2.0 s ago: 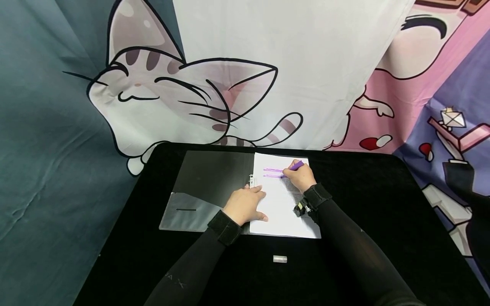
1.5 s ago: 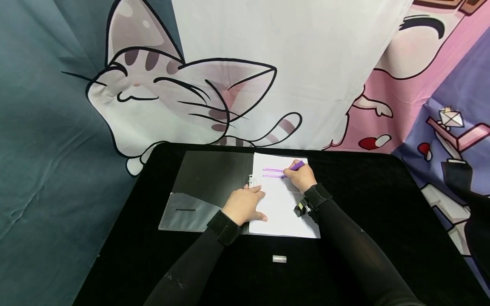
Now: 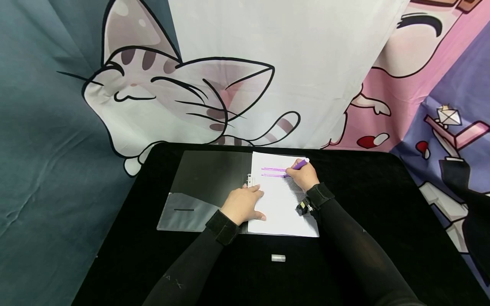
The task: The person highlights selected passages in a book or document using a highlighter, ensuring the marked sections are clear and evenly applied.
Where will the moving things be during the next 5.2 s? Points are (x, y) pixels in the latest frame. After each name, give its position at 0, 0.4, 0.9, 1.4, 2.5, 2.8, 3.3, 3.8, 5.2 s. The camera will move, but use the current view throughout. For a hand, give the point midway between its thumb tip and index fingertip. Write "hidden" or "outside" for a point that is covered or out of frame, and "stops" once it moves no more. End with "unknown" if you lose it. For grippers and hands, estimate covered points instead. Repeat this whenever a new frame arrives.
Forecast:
purple highlighter: (298, 167) (298, 167) (300, 167) (301, 166) (304, 166) (305, 166) (306, 167) (307, 167) (310, 167)
right hand: (285, 173) (286, 173) (287, 173) (288, 173) (290, 173) (291, 173) (292, 173) stops

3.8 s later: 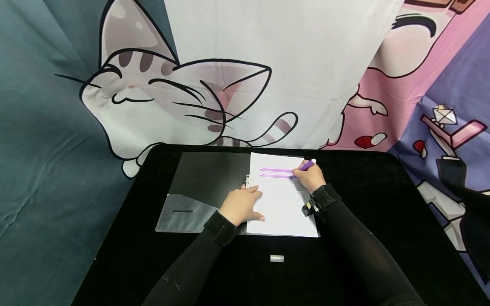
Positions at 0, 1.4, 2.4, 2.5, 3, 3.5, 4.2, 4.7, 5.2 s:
purple highlighter: (305, 167) (308, 167) (310, 168) (310, 167) (311, 168) (314, 167) (316, 167) (316, 168) (326, 171)
right hand: (291, 173) (295, 174) (297, 173) (297, 174) (298, 173) (300, 174) (302, 174) (302, 174) (310, 170)

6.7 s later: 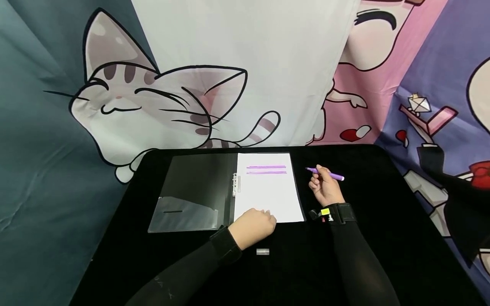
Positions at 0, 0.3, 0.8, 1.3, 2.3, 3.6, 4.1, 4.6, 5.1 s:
white document page: (266, 185) (266, 185) (266, 185) (266, 185) (267, 185) (226, 174) (219, 188) (221, 182) (213, 190)
left hand: (261, 224) (260, 224) (268, 220) (273, 211) (291, 217) (197, 199) (187, 219) (256, 201) (245, 196)

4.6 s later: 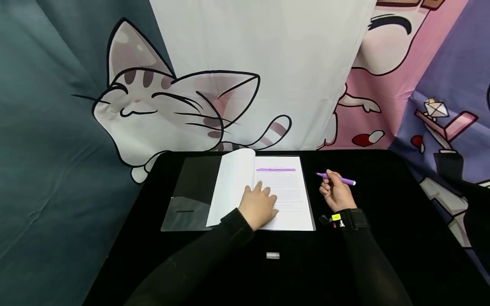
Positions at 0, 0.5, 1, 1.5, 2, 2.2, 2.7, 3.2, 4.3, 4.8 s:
purple highlighter: (337, 178) (334, 178) (331, 177) (296, 164) (272, 167) stops
white document page: (232, 184) (223, 192) stops
left hand: (266, 204) (255, 199) (256, 206) stops
right hand: (324, 174) (319, 174) (317, 173) (282, 167) (260, 172) (261, 172) stops

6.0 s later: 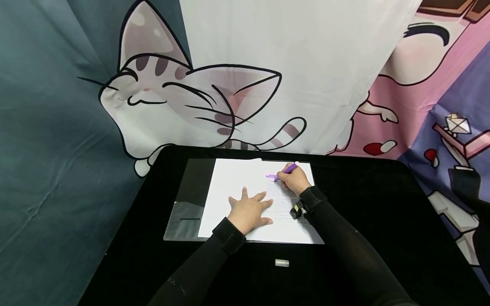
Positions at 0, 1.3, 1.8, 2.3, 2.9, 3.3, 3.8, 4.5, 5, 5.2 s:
purple highlighter: (289, 170) (291, 171) (293, 170) (294, 169) (295, 169) (296, 170) (297, 170) stops
right hand: (274, 176) (277, 176) (279, 177) (280, 176) (282, 176) (282, 176) (284, 176) stops

